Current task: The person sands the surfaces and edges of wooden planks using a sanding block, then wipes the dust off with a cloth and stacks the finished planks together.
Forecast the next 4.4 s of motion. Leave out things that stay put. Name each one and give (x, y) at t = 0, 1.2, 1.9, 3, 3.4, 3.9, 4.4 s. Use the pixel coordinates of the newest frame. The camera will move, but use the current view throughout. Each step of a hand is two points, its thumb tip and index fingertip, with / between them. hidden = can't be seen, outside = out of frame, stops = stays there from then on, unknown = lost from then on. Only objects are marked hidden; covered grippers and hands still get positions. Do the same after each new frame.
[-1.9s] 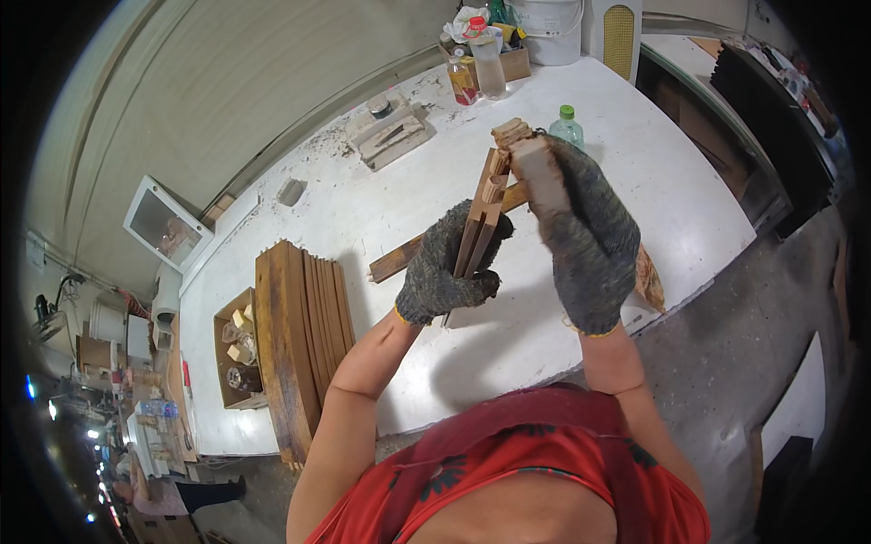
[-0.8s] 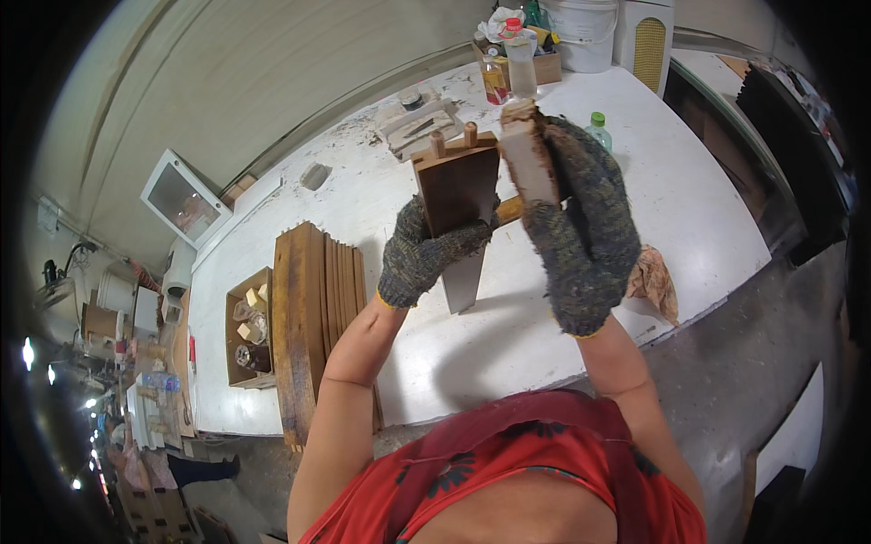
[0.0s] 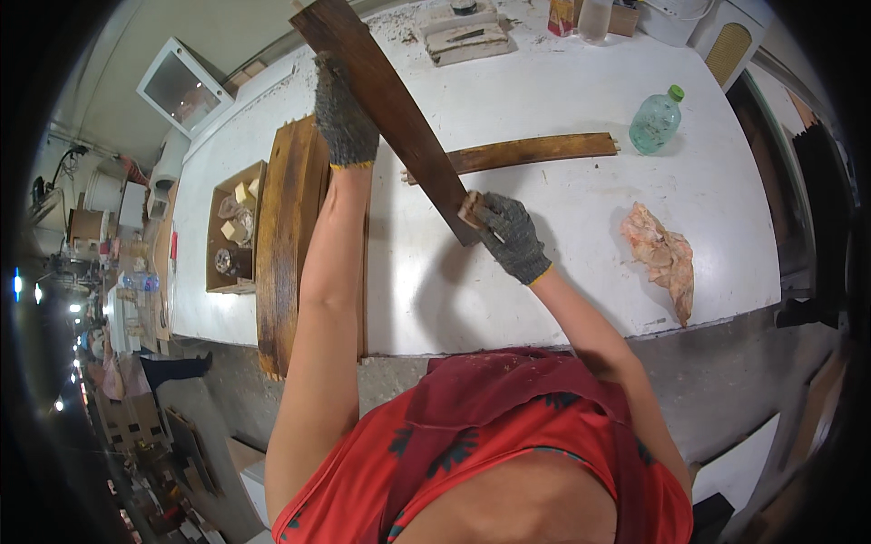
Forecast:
stained wooden plank with dowels: (401, 122) (463, 169) (444, 104) (409, 117) (423, 152) (516, 204) (527, 222)
brown sanding block: (474, 209) (498, 29) (429, 177) (466, 218) (507, 273) (557, 265) (594, 272)
left hand: (322, 67)/(337, 51) (489, 124)/(492, 106) (471, 91)/(474, 79) (343, 43)/(390, 39) (333, 48)/(377, 47) (505, 117)/(494, 110) (529, 259)/(506, 233)
right hand: (478, 228)/(476, 207) (518, 88)/(531, 6) (475, 204)/(452, 113) (472, 245)/(463, 221) (517, 291)/(504, 278) (547, 278)/(556, 264) (599, 282)/(594, 267)

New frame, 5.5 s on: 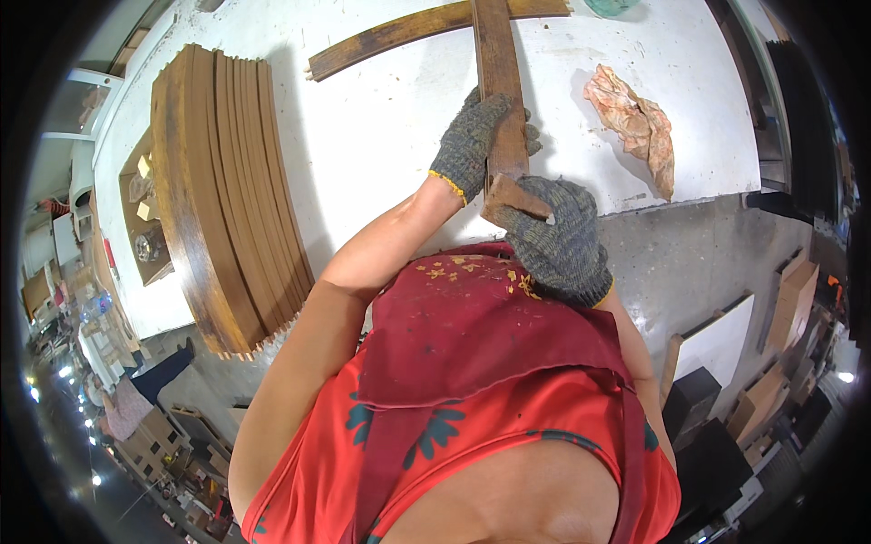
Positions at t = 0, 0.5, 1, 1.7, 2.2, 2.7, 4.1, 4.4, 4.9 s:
stained wooden plank with dowels: (499, 82) (501, 84) (492, 76) (462, 62) (467, 68) (463, 86) (429, 72) (421, 83) (410, 97)
brown sanding block: (517, 199) (517, 202) (570, 203) (535, 189) (542, 194) (469, 199) (366, 211) (383, 108) outside
left hand: (504, 102)/(509, 96) (507, 102)/(512, 98) (483, 81)/(511, 90) (456, 69)/(464, 86) (462, 71)/(493, 77) (440, 104)/(464, 103) (399, 141)/(448, 132) (386, 151)/(438, 140) (358, 155)/(415, 137)
right hand: (521, 234)/(498, 214) (520, 230)/(506, 205) (565, 237)/(579, 204) (525, 230)/(533, 198) (534, 231)/(533, 202) (493, 234)/(467, 218) (398, 238)/(364, 223) (412, 130)/(378, 124) outside

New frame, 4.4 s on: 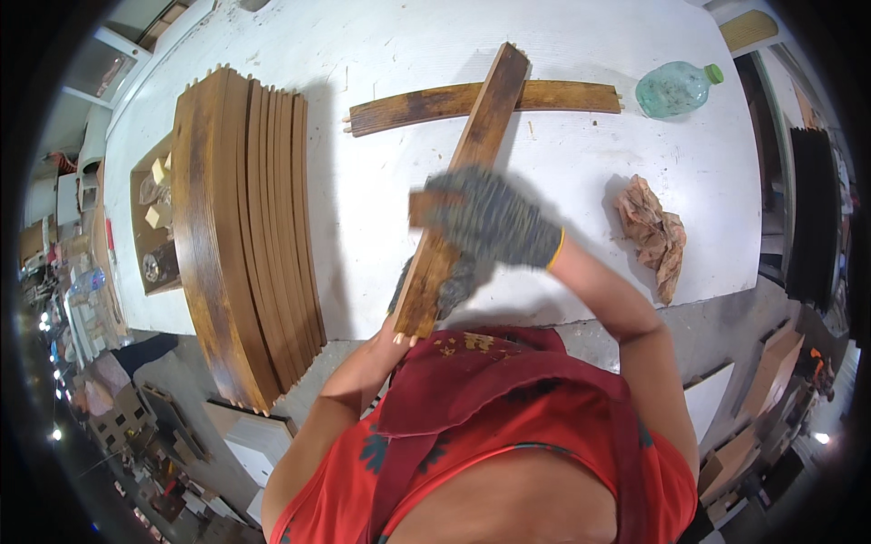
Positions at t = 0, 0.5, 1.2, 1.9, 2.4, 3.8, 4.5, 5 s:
stained wooden plank with dowels: (465, 170) (453, 184) (475, 188) (479, 183) (475, 193) (471, 167) (475, 193) (482, 210)
brown sanding block: (430, 208) (549, 53) (637, 145) stops
stained peach cloth: (652, 234) (652, 234) (649, 243) (529, 208) (544, 201) (448, 242) (612, 125) (589, 167)
left hand: (419, 235)/(471, 234) (391, 235)/(450, 228) (461, 264)/(443, 215) (450, 289)/(426, 246) (452, 288)/(423, 241) (392, 276)/(378, 261) (402, 287)/(389, 271) (426, 303)/(399, 268)
right hand: (451, 228)/(421, 219) (563, 51)/(556, 45) (628, 235)/(646, 224) (469, 192)/(479, 170) (478, 189)/(479, 173) (388, 296)/(379, 285) (599, 86)/(595, 73) (583, 133)/(583, 113)

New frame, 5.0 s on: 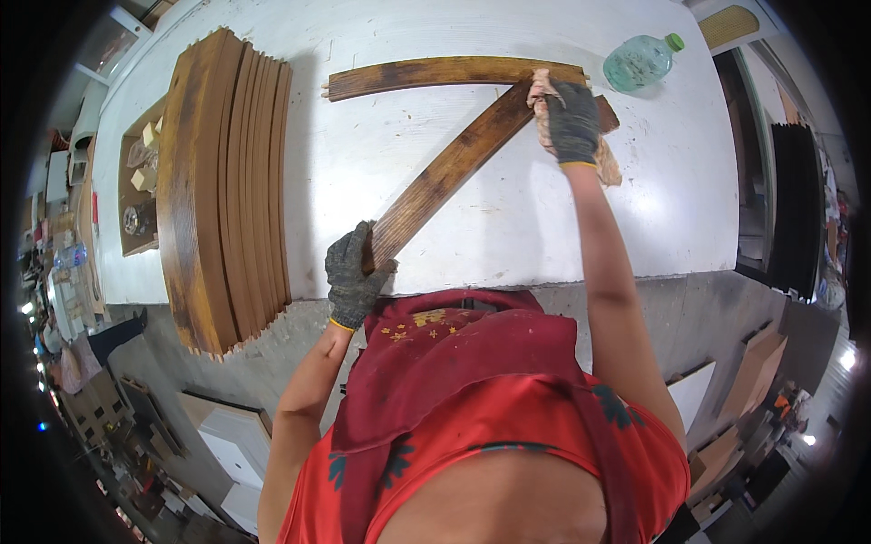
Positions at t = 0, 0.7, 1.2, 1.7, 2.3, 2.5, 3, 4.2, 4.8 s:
stained wooden plank with dowels: (449, 171) (448, 167) (453, 167) (437, 172) (450, 188) stops
stained peach cloth: (551, 125) (593, 147) (591, 145) (577, 166) (585, 184) (578, 186) (576, 179) (591, 172) (595, 170)
left hand: (392, 264)/(366, 225) (387, 266)/(368, 229) (389, 266)/(369, 221) (442, 201)/(425, 152) (448, 215)/(439, 164) stops
right hand: (550, 103)/(550, 85) (537, 115)/(541, 103) (539, 108)/(541, 99) (514, 136)/(514, 123) (531, 150)/(538, 133) (522, 152)/(529, 140) (520, 148)/(522, 142) (537, 136)/(540, 129) (541, 134)/(547, 127)

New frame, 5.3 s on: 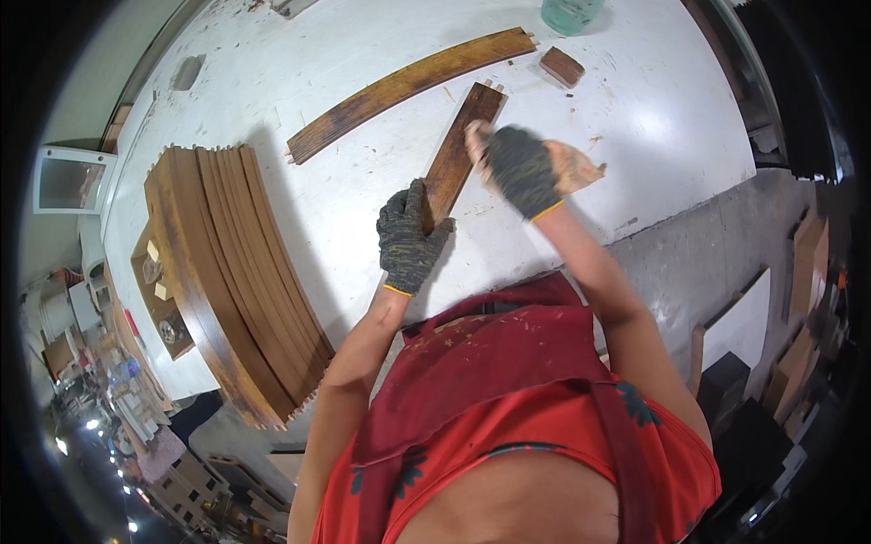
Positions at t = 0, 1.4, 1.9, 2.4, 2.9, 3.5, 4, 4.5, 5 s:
stained peach cloth: (561, 165) (641, 25) (637, 38) outside (572, 144) (576, 141) (572, 149) (577, 140) (552, 181)
green plastic bottle: (572, 12) outside outside outside stops
right hand: (482, 158)/(480, 140) outside (646, 11)/(653, 9) outside (497, 131)/(497, 108) (506, 117)/(507, 95) (499, 127)/(503, 106) (502, 110)/(503, 94) (478, 181)/(470, 163)

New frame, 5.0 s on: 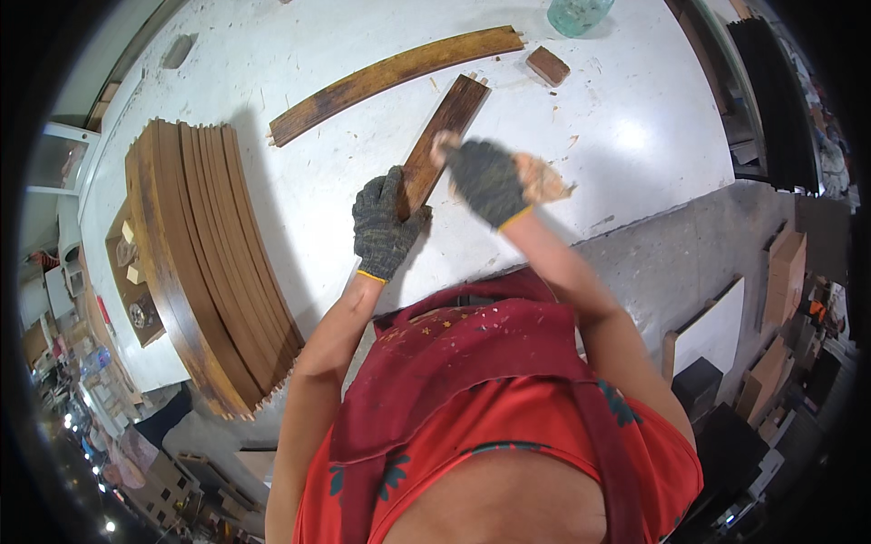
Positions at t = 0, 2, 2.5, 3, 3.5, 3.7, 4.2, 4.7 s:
stained wooden plank with dowels: (411, 192) (397, 200) (405, 189) (406, 201) (397, 211) (384, 235) (150, 310) (158, 289)
stained peach cloth: (531, 177) (440, 225) (448, 189) (523, 130) (539, 149) stops
left hand: (426, 212)/(396, 171) (385, 287)/(340, 262) (385, 293)/(344, 270) (369, 312)/(363, 286) (392, 315)/(359, 280) (396, 345)/(358, 301) (215, 395)/(178, 381) (206, 364)/(174, 355)
right hand: (457, 173)/(450, 155) (381, 259)/(376, 254) (386, 214)/(380, 205) (505, 100)/(501, 87) (507, 123)/(505, 112) (502, 124)/(499, 112) stops

